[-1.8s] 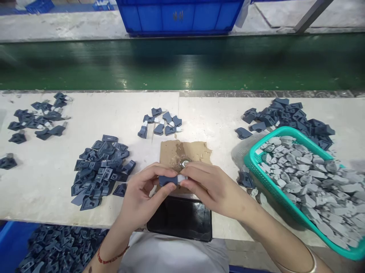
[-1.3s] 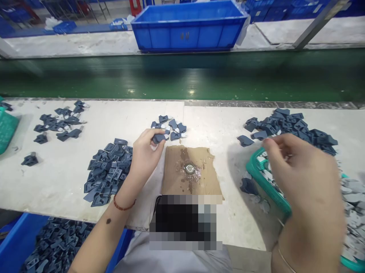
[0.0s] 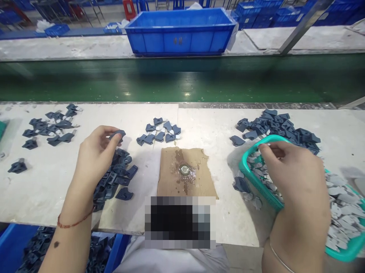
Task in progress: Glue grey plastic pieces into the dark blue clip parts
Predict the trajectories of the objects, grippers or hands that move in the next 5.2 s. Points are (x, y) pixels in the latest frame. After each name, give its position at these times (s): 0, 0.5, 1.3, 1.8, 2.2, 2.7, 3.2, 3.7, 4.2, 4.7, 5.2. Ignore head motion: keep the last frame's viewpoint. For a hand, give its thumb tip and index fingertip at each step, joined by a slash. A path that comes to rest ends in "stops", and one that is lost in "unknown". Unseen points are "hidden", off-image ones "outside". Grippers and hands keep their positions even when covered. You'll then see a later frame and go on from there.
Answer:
dark blue clip: (119, 136) (167, 171) (173, 175) (171, 174) (170, 175) (170, 175) (170, 175) (173, 178) stops
grey plastic piece: hidden (205, 158) (196, 160) (199, 159) (187, 167) (188, 166) (188, 165) (182, 173) (180, 174) (182, 172) (184, 174)
left hand: (123, 134)/(123, 135) (171, 175)/(173, 167) (177, 178)/(177, 173) (175, 177)/(176, 172) (175, 176)/(173, 173) (175, 177)/(173, 173) (173, 174)/(175, 171) (179, 180)/(177, 176) (178, 180)/(178, 177) stops
right hand: (261, 149)/(258, 152) (204, 159)/(199, 156) (193, 162)/(190, 161) (197, 160)/(195, 156) (186, 166)/(190, 170) (182, 170)/(186, 175) (189, 161)/(188, 164) (184, 169)/(183, 174) (181, 174)/(182, 181) (185, 175)/(180, 170) (184, 175)/(182, 178)

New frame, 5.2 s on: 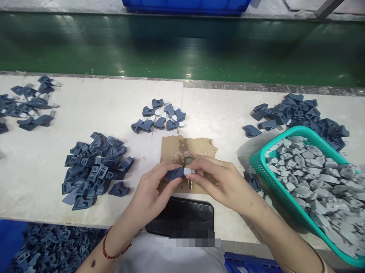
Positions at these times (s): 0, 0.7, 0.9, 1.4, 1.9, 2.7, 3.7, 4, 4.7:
dark blue clip: (175, 174) (174, 178) (174, 178) (172, 180) (175, 173) (137, 134) stops
grey plastic piece: (189, 171) (189, 175) (189, 175) (186, 181) (188, 173) hidden hidden hidden hidden
dark blue clip: hidden hidden hidden hidden hidden (95, 144) (170, 164) (172, 164) (170, 169)
grey plastic piece: hidden hidden hidden hidden hidden hidden (213, 159) (204, 160) (193, 161)
left hand: (178, 178)/(183, 171) (178, 183)/(183, 174) (178, 182)/(185, 172) (178, 185)/(181, 176) (179, 174)/(179, 167) (109, 140)/(102, 134) (175, 167)/(176, 161) (179, 169)/(177, 161) (175, 171)/(178, 158)
right hand: (189, 173)/(187, 176) (189, 178)/(187, 180) (188, 178)/(187, 177) (190, 186)/(189, 183) (212, 165)/(208, 170) (266, 158)/(265, 163) (205, 164)/(205, 158) (198, 165)/(193, 158) (195, 165)/(189, 163)

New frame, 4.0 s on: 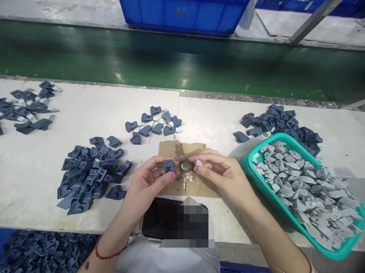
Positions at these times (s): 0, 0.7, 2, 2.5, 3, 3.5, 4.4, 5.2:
dark blue clip: (169, 166) (167, 171) (173, 176) (173, 177) (173, 178) (177, 179) (176, 180) (175, 184)
grey plastic piece: (198, 163) (189, 164) (188, 173) (186, 174) (185, 176) (188, 175) (184, 177) (184, 180)
left hand: (175, 171)/(174, 163) (172, 173)/(174, 161) (175, 178)/(180, 168) (178, 178)/(179, 171) (179, 179)/(179, 172) (182, 180)/(184, 176) (186, 184)/(185, 185) (182, 183)/(179, 193)
right hand: (194, 167)/(189, 161) (190, 167)/(185, 166) (190, 174)/(188, 171) (189, 175)/(186, 175) (189, 175)/(185, 177) (189, 174)/(188, 175) (185, 173)/(190, 181) (185, 176)/(191, 191)

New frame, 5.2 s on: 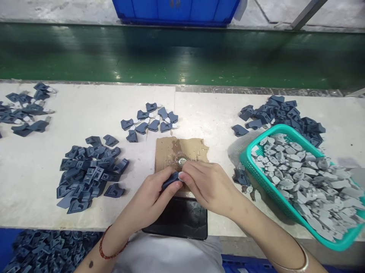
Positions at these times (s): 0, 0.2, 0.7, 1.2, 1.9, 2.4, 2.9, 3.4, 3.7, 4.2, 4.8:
dark blue clip: (171, 180) (171, 180) (138, 161) (98, 122) stops
dark blue clip: hidden hidden hidden hidden (107, 147) (165, 175) (167, 173) (164, 174) (164, 173) (160, 175) (162, 175)
grey plastic piece: hidden hidden hidden hidden (264, 144) (207, 151) (185, 158) (190, 156) (192, 156) (178, 171) (173, 174)
left hand: (179, 179)/(176, 189) (180, 179)/(178, 189) (149, 161)/(151, 162) (106, 133)/(92, 122) (108, 141)/(105, 139) (167, 173)/(169, 166) (170, 174)/(169, 168) (169, 175)/(165, 170) (163, 173)/(162, 163) (164, 175)/(160, 169) (168, 174)/(163, 170)
right hand: (181, 172)/(188, 186) (180, 171)/(188, 186) (227, 149)/(220, 161) (255, 153)/(254, 158) (265, 141)/(258, 140) (206, 149)/(204, 150) (187, 159)/(181, 161) (191, 156)/(189, 157) (192, 155)/(190, 156) (180, 170)/(182, 169) (175, 173)/(178, 176)

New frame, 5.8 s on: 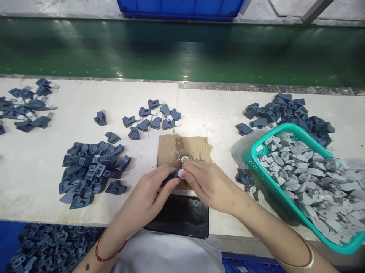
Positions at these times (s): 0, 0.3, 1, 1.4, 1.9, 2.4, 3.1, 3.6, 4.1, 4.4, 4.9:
dark blue clip: (172, 177) (172, 177) (176, 186) (184, 194) (185, 192) (186, 191) (183, 186) (182, 182) (156, 151) (150, 135) (142, 111)
grey plastic piece: (181, 174) (181, 173) (186, 183) (192, 185) (193, 188) (192, 190) (191, 184) (186, 181) (164, 144) hidden hidden
left hand: (178, 177)/(182, 180) (179, 177)/(183, 182) (183, 185)/(183, 195) (191, 184)/(194, 199) (190, 196)/(192, 196) (190, 194)/(191, 203) (192, 189)/(194, 184) (183, 183)/(184, 190) (164, 155)/(165, 141) (136, 128)/(123, 104) (114, 147)/(107, 134)
right hand: (181, 171)/(189, 185) (181, 171)/(191, 185) (187, 175)/(195, 190) (193, 174)/(200, 193) (195, 181)/(200, 194) (193, 181)/(197, 194) (195, 173)/(204, 194) (190, 173)/(193, 187) (247, 149)/(248, 170) (271, 160)/(258, 155) (274, 144)/(271, 139)

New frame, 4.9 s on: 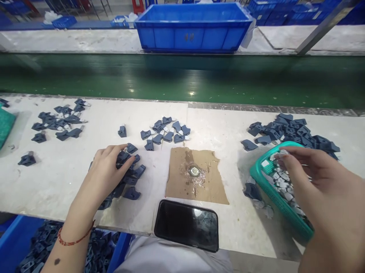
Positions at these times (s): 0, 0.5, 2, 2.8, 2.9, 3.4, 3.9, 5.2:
dark blue clip: (123, 158) (127, 149) (179, 181) (177, 181) (178, 180) (178, 183) (176, 183) (181, 186)
grey plastic piece: (281, 154) (205, 161) (202, 166) (200, 168) (200, 170) (194, 174) (196, 174) (189, 183)
left hand: (133, 156)/(128, 145) (138, 147)/(133, 145) (183, 185)/(186, 174) (180, 186)/(180, 178) (178, 184)/(178, 176) (179, 187)/(178, 183) (180, 187)/(186, 176) (184, 190)/(189, 185)
right hand: (277, 160)/(274, 155) (202, 164)/(200, 157) (205, 167)/(200, 168) (200, 171)/(201, 167) (200, 172)/(200, 167) (196, 175)/(196, 173) (195, 175)/(196, 173) (191, 181)/(190, 188)

